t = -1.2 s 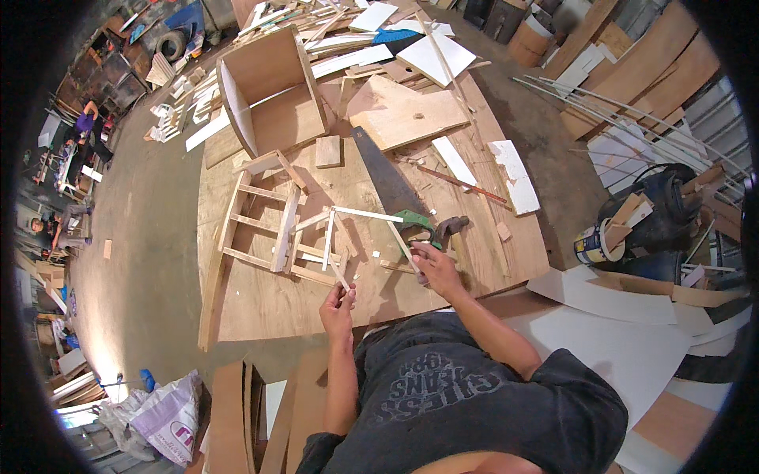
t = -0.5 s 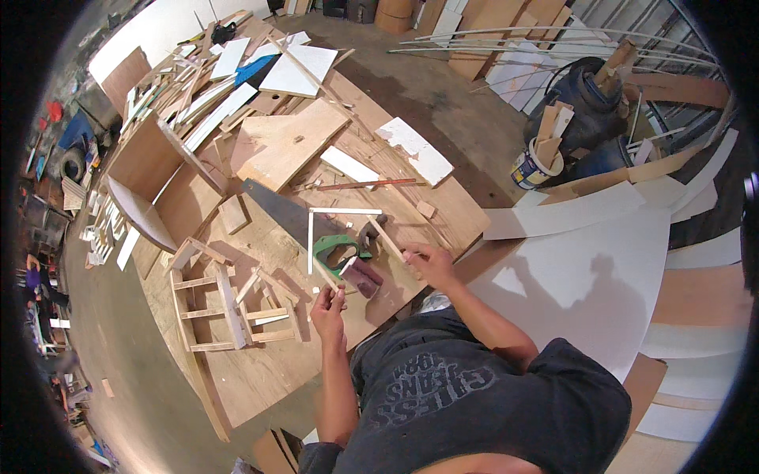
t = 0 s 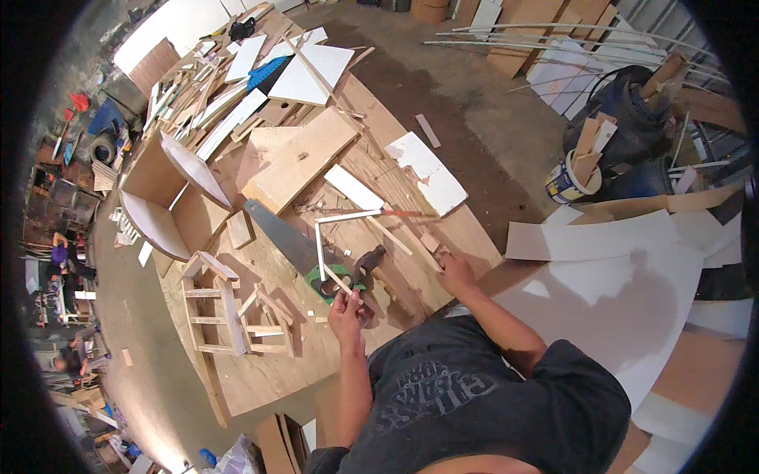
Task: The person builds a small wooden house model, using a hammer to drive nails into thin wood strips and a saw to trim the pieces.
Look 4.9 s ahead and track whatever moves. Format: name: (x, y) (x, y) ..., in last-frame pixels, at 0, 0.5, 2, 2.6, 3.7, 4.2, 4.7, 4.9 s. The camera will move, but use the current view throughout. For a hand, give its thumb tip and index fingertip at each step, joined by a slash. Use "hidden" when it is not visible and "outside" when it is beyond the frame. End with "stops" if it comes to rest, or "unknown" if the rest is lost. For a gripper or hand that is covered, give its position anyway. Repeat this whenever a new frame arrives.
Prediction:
house-shaped frame of thin white wood strips: (336, 218) (339, 185) (247, 294) (242, 292) (279, 256) (319, 224) (399, 169) (407, 164)
long thin pale wood strip: (419, 246) (437, 235) (408, 229) stops
maroon sandpaper block: (368, 312) (368, 312) (344, 301) hidden (350, 311) stops
left hand: (353, 293)/(350, 286) (368, 260)/(362, 256) (298, 343)/(295, 337) (292, 340)/(288, 334) (315, 319)/(311, 311) (345, 298)/(340, 289) (400, 243)/(387, 235) (412, 232)/(397, 227)
right hand: (435, 274)/(440, 257) (483, 249)/(475, 239) (349, 314)/(342, 306) (337, 317)/(332, 309) (369, 305)/(370, 298) (397, 264)/(398, 249) (447, 222)/(446, 208) (457, 214)/(456, 202)

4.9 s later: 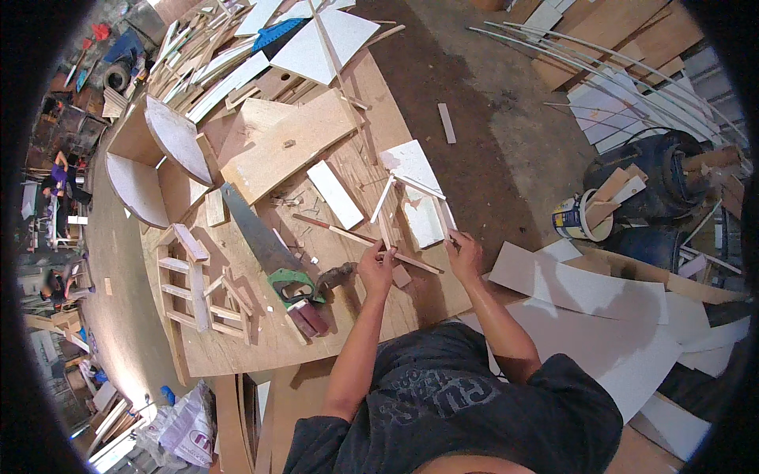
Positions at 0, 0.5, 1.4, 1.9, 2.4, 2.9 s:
claw hammer with wooden handle: (340, 281) (340, 281) (340, 281) (342, 277) (370, 286) (365, 294)
maroon sandpaper block: (307, 318) (307, 318) (298, 314) (287, 320) (286, 320) (273, 322)
left hand: (394, 251)/(381, 240) (373, 294)/(361, 279) (329, 320)/(323, 302) (294, 321)/(289, 307) (298, 320)/(288, 302) (291, 325)/(278, 311)
right hand: (448, 243)/(451, 230) (436, 258)/(446, 239) (357, 316)/(367, 297) (342, 305)/(356, 284) (374, 313)/(386, 293) (327, 322)/(328, 305)

